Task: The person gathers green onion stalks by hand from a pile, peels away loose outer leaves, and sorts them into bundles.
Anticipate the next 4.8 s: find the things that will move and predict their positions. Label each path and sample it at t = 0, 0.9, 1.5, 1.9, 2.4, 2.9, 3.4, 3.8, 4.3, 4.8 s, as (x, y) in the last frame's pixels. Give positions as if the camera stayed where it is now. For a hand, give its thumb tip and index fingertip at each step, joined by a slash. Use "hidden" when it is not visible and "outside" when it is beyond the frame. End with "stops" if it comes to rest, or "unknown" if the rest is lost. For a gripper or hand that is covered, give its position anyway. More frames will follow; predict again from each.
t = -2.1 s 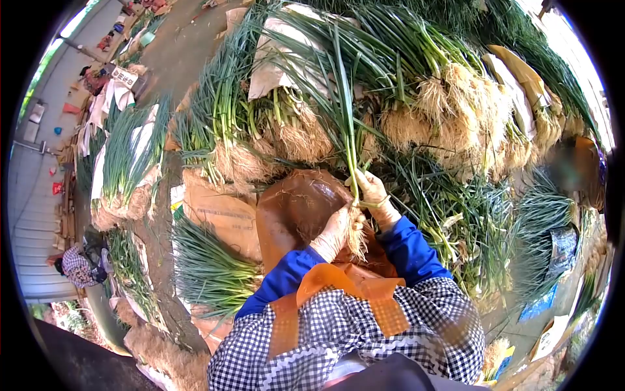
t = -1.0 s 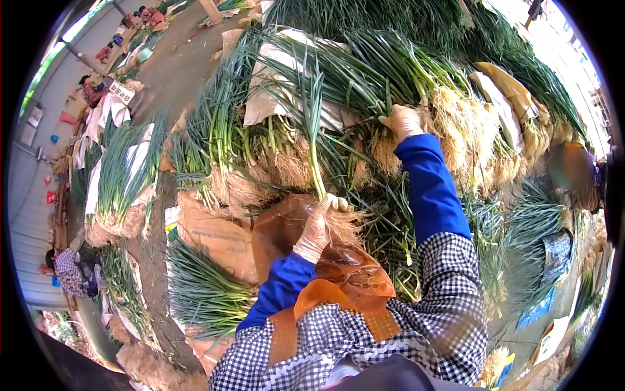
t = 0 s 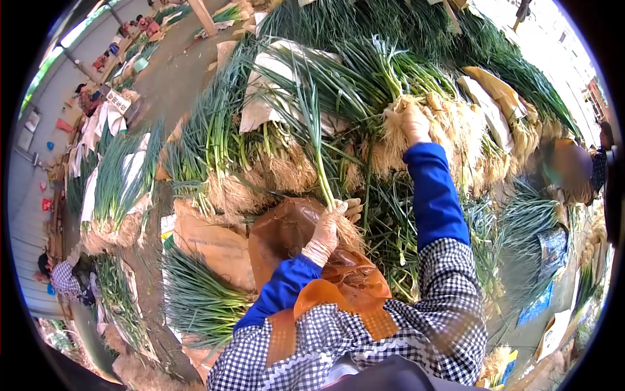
bunch of green onions: (317, 156) (318, 164) (324, 168) (324, 151) (336, 164) (338, 174) (342, 173) (354, 175) (347, 171) (350, 177)
small clump of green onions: (391, 76) (384, 136) stops
left hand: (345, 202)/(344, 204) (335, 201)/(351, 204) (347, 219)/(341, 217) (350, 201)/(346, 192) (335, 201)/(340, 203) (339, 215)/(341, 216) (340, 213)/(345, 210) (357, 215)/(358, 215) (344, 211)/(351, 214) (350, 220)/(351, 222)
right hand: (391, 111)/(401, 106) (343, 229)/(341, 226) (355, 204)/(357, 207) (355, 164)/(360, 167) (385, 201)/(386, 204) (367, 248)/(371, 245) (346, 217)/(344, 216) (367, 244)/(365, 250) (374, 199)/(363, 204) (358, 220)/(354, 229)

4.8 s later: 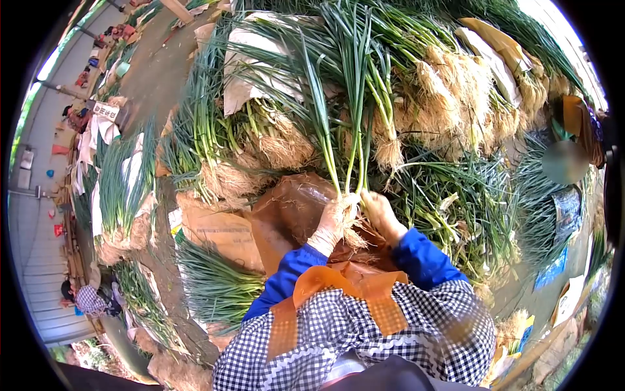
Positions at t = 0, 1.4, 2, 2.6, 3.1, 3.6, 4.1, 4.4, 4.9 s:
bunch of green onions: (347, 147) (341, 150) (293, 121) (332, 139) (336, 141) (326, 139) (329, 142) (320, 139) (321, 136)
small clump of green onions: (383, 100) (383, 100) (375, 85) hidden hidden hidden hidden hidden hidden
left hand: (352, 193)/(354, 196) (348, 200)/(344, 196) (326, 171)/(326, 165) (357, 198)/(356, 192) (357, 199)/(352, 193) (346, 195)/(351, 189) (354, 197)/(350, 190) (335, 188)/(337, 185) (336, 189)/(338, 184)
right hand: (362, 192)/(358, 201) (365, 205)/(362, 211) (381, 119)/(396, 120) (407, 205)/(418, 204) (354, 185)/(363, 189) (351, 141)/(346, 146) (344, 140)/(350, 137) (357, 215)/(364, 213) (343, 195)/(354, 197)

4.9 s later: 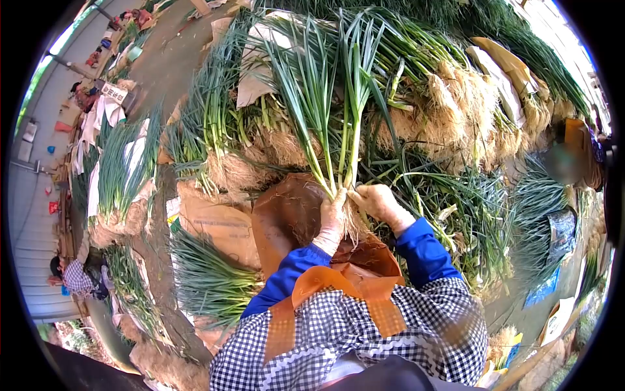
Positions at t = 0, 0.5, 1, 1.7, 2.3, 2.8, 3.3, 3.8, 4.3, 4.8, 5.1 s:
bunch of green onions: (332, 137) (331, 136) (331, 140) (345, 143) (367, 145) (337, 144) (281, 141) (309, 159) (318, 159) (316, 160) (312, 162)
left hand: (342, 190)/(343, 186) (345, 191)/(347, 185) (345, 192)/(348, 191) (341, 191)/(348, 189) (376, 199)/(382, 197) (364, 210)/(369, 198) (331, 191)/(332, 180) (364, 213)/(363, 206) (357, 206)/(356, 198) (357, 212)/(363, 206) (355, 211)/(357, 201)
right hand: (349, 196)/(358, 199) (358, 157)/(356, 148) (341, 171)/(344, 169) (404, 236)/(404, 224) (395, 190)/(386, 181) (371, 177)/(373, 178) (388, 151)/(387, 158) (365, 165)/(377, 170) (408, 190)/(417, 178) (370, 153)/(355, 155) (359, 183)/(349, 182)

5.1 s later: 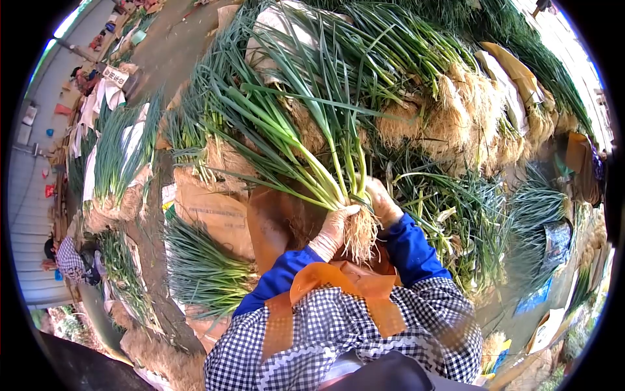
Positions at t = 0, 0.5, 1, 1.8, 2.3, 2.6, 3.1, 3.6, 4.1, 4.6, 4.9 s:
bunch of green onions: (314, 154) (311, 153) (312, 154) (314, 154) (312, 152) (317, 152) (317, 146) (301, 153) (305, 156) (212, 175) (182, 202)
left hand: (356, 208)/(358, 198) (350, 208)/(359, 203) (357, 199)/(354, 196) (349, 196)/(351, 193) (342, 200)/(348, 192) (348, 201)/(349, 187) (343, 197)/(343, 186) (341, 207)/(349, 192) (337, 211)/(343, 201) (206, 223)/(219, 207) (178, 223)/(187, 208)
right hand: (361, 179)/(350, 178) (352, 158)/(340, 163) (354, 169)/(368, 177) (416, 216)/(419, 215) (360, 213)/(360, 208) (365, 186)/(360, 181) (407, 226)/(409, 223) (351, 179)/(345, 176) (435, 149)/(442, 139) (281, 187)/(287, 131) (334, 163)/(327, 183)

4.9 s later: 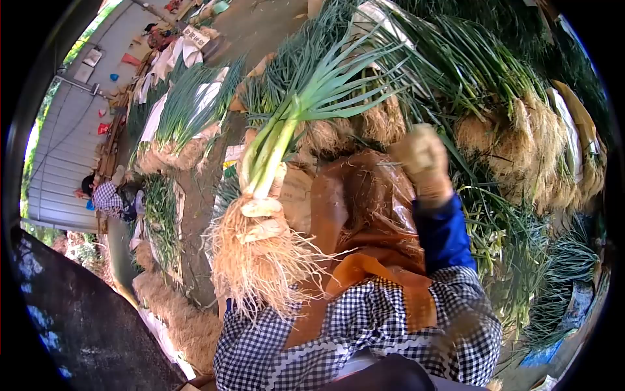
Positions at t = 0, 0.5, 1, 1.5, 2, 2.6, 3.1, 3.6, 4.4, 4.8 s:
bunch of green onions: (273, 142) (277, 140) (250, 128) (244, 134) (233, 135) (186, 163) (189, 215) (260, 258) hidden hidden
green onion stalk: hidden hidden hidden hidden hidden hidden hidden hidden (452, 82) (442, 108)
left hand: (262, 160)/(277, 149) (247, 160)/(262, 150) (235, 166)/(250, 159) (229, 175)/(242, 169) (226, 185)/(238, 182) (216, 199)/(229, 199) (198, 222)/(199, 211) (288, 261)/(290, 257) (299, 175)/(299, 168) (432, 174)/(441, 172)
right hand: (427, 142)/(417, 160) (352, 129)/(359, 152) (314, 206)/(284, 162) (293, 146)/(276, 143) (460, 196)/(464, 189) (344, 166)/(345, 174) (498, 221)/(494, 226) (491, 204)/(492, 203) (480, 117)/(487, 122) (451, 160)/(444, 161)

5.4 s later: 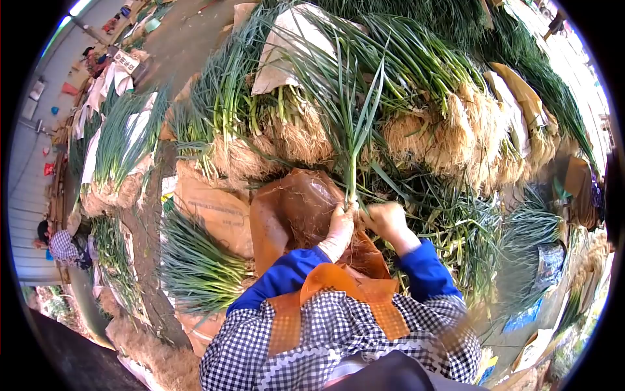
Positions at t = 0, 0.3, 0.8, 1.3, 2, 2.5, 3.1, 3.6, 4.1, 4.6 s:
green onion stalk: (353, 147) (362, 142) (363, 152) (355, 154) (359, 150) (365, 139) (344, 116) (298, 122) (236, 134) (330, 154)
green onion stalk: hidden hidden hidden hidden hidden hidden hidden (368, 106) (372, 105) (356, 143)
left hand: (352, 202)/(355, 200) (358, 206)/(372, 211) (358, 210)/(360, 207) (348, 202)/(355, 199) (348, 207)/(333, 187) (341, 200)/(353, 191) (338, 188)/(343, 175) (308, 172)/(316, 184) (294, 170)/(309, 172) (359, 203)/(361, 210)
right hand: (362, 212)/(376, 220) (395, 191)/(399, 187) (357, 175)/(368, 188) (357, 210)/(367, 211) (341, 195)/(352, 201) (370, 185)/(371, 173) (399, 170)/(398, 179) (386, 156)/(388, 156) (377, 148)/(377, 153) (361, 164)/(372, 174)

